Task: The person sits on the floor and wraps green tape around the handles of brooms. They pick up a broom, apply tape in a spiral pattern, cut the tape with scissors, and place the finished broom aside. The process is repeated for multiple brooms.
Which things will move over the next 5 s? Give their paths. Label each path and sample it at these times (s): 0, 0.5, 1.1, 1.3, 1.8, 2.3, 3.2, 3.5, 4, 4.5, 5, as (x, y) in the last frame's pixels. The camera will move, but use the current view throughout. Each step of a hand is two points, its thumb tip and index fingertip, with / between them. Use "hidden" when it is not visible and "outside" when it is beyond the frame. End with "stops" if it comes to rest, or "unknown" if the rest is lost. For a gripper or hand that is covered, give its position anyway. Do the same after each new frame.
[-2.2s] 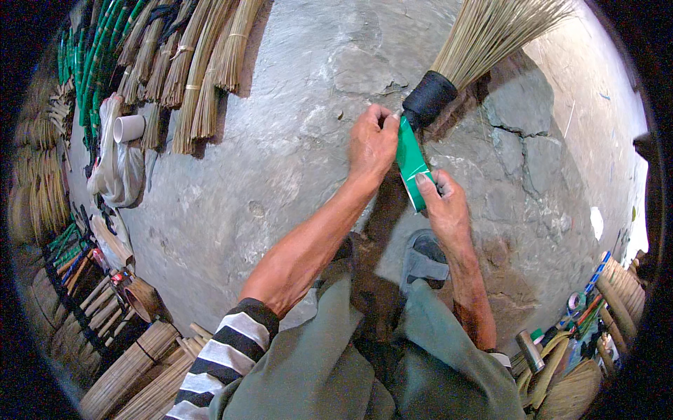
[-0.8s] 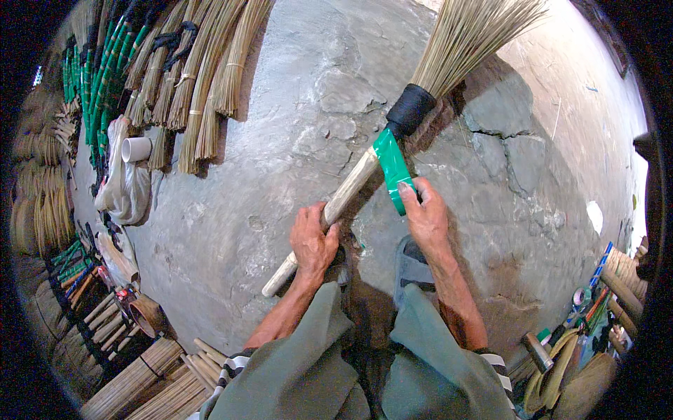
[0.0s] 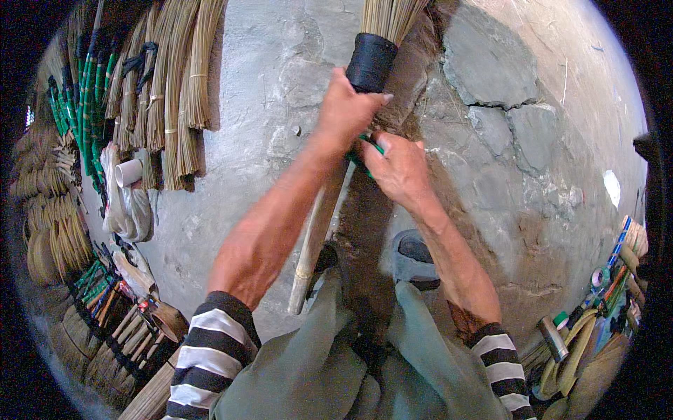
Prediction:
straw broom with wooden handle: (355, 110) (350, 123) (351, 126) (351, 128) (355, 133) (353, 129) (357, 127) (361, 125) stops
roll of green tape: (367, 157) (363, 184) (369, 190) (367, 198) (366, 199) (362, 207) (366, 204) (367, 205) (363, 216) (369, 209) (368, 220)
left hand: (387, 97)/(356, 86) (385, 96)/(369, 97) (387, 88)/(376, 97) (392, 91)/(382, 100) (391, 87)/(372, 93) (376, 74)/(374, 98) (387, 81)/(379, 97) (383, 78)/(378, 94) (377, 86)/(381, 106) (381, 90)/(374, 102) (379, 86)/(386, 104)
right hand: (360, 150)/(377, 158) (350, 155)/(357, 176) (356, 157)/(359, 175) (355, 160)/(358, 179) (354, 172)/(357, 186) (350, 175)/(354, 193) (350, 183)/(357, 194) (351, 184)/(357, 196) (354, 179)/(357, 197) (356, 184)/(360, 201) (359, 181)/(361, 198)

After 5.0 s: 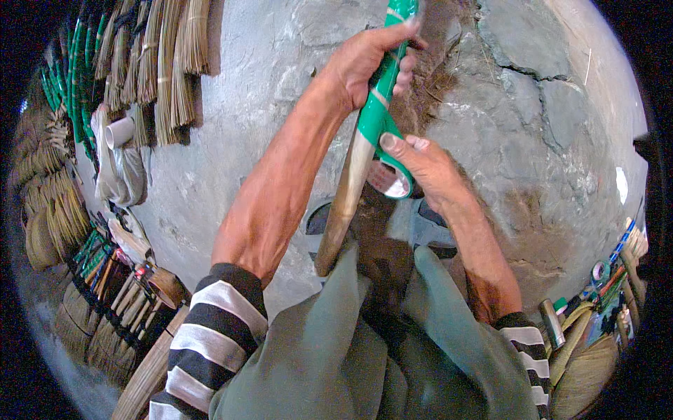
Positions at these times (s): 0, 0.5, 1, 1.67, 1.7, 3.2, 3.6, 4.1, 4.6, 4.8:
straw broom with wooden handle: (389, 65) (384, 48) (382, 62) (376, 47) (375, 43) (374, 46) (380, 48) (380, 43) (390, 32) (390, 34)
roll of green tape: (390, 175) (386, 164) (385, 180) (381, 182) (379, 181) (380, 199) (383, 198) (378, 187) (385, 195) (375, 194)
left hand: (413, 26)/(417, 49) (408, 46)/(394, 59) (397, 32)/(405, 58) (399, 45)/(393, 58) (400, 48)/(392, 61) (389, 53)/(391, 68) (397, 70)/(392, 80) (396, 74)/(383, 87) (399, 77)/(396, 89) (396, 86)/(386, 96)
right hand: (383, 130)/(382, 150) (370, 138)/(377, 152) (368, 146)/(375, 165) (368, 156)/(378, 176) (367, 159)/(378, 177) (366, 160)/(365, 182) (360, 165)/(367, 183) (359, 164)/(371, 178) (363, 171)/(380, 187) (358, 176)/(377, 186)

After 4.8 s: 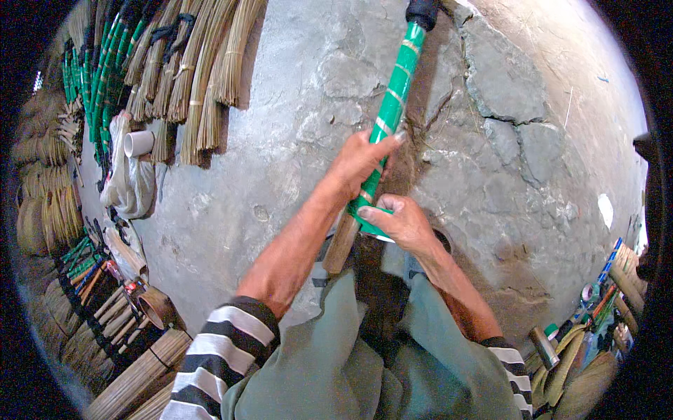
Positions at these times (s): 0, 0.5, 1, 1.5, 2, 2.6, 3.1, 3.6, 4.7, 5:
straw broom with wooden handle: (396, 92) (393, 97) (394, 97) (380, 98) (391, 102) (392, 110) (382, 104) (384, 112) (385, 111) (380, 115)
roll of green tape: (376, 226) (383, 227) (380, 225) (382, 220) (384, 227) (377, 239) (371, 227) (371, 239) (376, 240) (369, 241)
left hand: (399, 135)/(389, 144) (395, 123)/(397, 136) (394, 142)/(371, 133) (390, 129)/(385, 138) (398, 122)/(398, 133) (393, 125)/(398, 145) (388, 129)/(382, 136) (389, 144)/(381, 160) (377, 128)/(391, 145) (389, 160)/(379, 167)
right hand: (364, 209)/(378, 220) (368, 204)/(371, 216) (369, 201)/(377, 214) (368, 204)/(379, 212) (365, 208)/(373, 218) (358, 216)/(364, 227) (358, 218)/(372, 224) (357, 225)/(368, 233) (357, 223)/(367, 227) (351, 232)/(362, 230)

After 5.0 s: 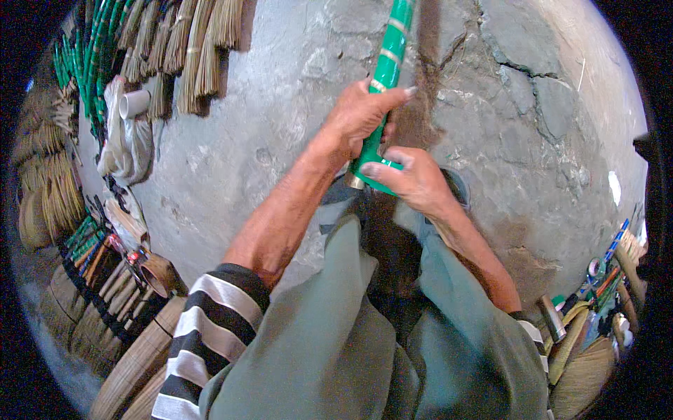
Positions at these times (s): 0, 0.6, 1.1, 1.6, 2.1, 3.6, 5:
straw broom with wooden handle: (393, 44) (380, 43) (394, 54) (381, 51) (379, 59) (395, 58) (472, 10)
roll of green tape: (383, 178) (369, 173) (370, 181) (367, 170) (368, 186) (416, 207) (485, 207)
left hand: (404, 90)/(393, 99) (378, 85)/(375, 99) (395, 110)/(379, 109) (379, 101)/(377, 110) (390, 131)/(377, 133) (419, 124)/(409, 125) (492, 125)/(481, 125)
right hand: (364, 167)/(375, 168) (355, 173)/(377, 174) (364, 180)/(383, 173) (359, 170)/(380, 170) (358, 180)/(379, 176) (395, 202)/(399, 193) (499, 250)/(506, 245)

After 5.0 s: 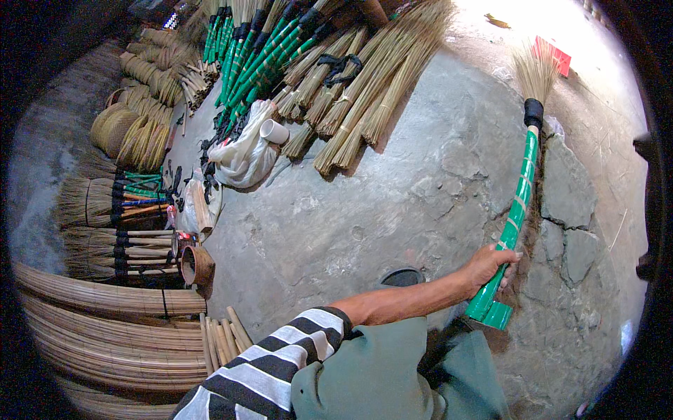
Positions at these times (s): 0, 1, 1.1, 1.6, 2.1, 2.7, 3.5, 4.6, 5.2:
straw broom with wooden handle: (527, 176) (525, 178) (526, 178) (528, 180) (524, 198) (527, 201) (525, 202) stops
roll of green tape: (497, 315) (491, 310) (487, 309) (488, 314) (493, 317) (494, 316) (498, 305) (494, 303) (495, 297)
black scissors: hidden hidden hidden hidden (473, 390) (494, 354) (485, 362) (482, 375) (510, 378)
left hand: (518, 257)/(511, 258) (506, 279)/(489, 284) (502, 278)/(487, 284) (500, 288)/(483, 294) (498, 288)/(483, 301) (505, 289)/(491, 300) (501, 285)/(488, 298) (497, 287)/(485, 294) (495, 286)/(482, 294)
right hand: (498, 377)/(506, 375) (490, 379)/(500, 375) (489, 380)/(499, 376) (483, 387)/(493, 382) (461, 405)/(470, 397) (479, 363)/(476, 359) (480, 375)/(459, 379) (471, 386)/(468, 385) (501, 308)/(492, 301)

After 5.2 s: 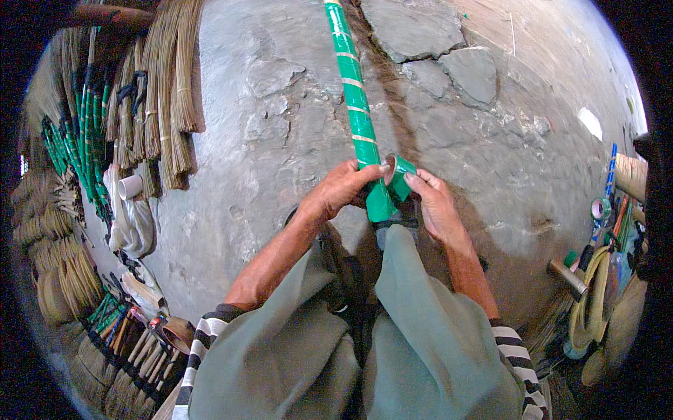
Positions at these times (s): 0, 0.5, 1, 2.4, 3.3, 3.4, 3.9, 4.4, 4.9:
straw broom with wooden handle: (349, 65) (335, 57) (361, 58) (337, 42) hidden hidden hidden (91, 189) (59, 163)
roll of green tape: (400, 173) (495, 203) (496, 211) stops
left hand: (383, 168)/(382, 181) (372, 130)/(365, 137) (412, 115)/(402, 123) (368, 56)/(364, 69) unknown
right hand: (412, 181)/(400, 179) (490, 214)/(499, 202) (411, 186)/(420, 180) (371, 187)/(383, 180) (357, 198)/(366, 186) (354, 203)/(363, 191) (372, 164)/(395, 138) (584, 168)/(556, 101) (426, 212)/(444, 152)

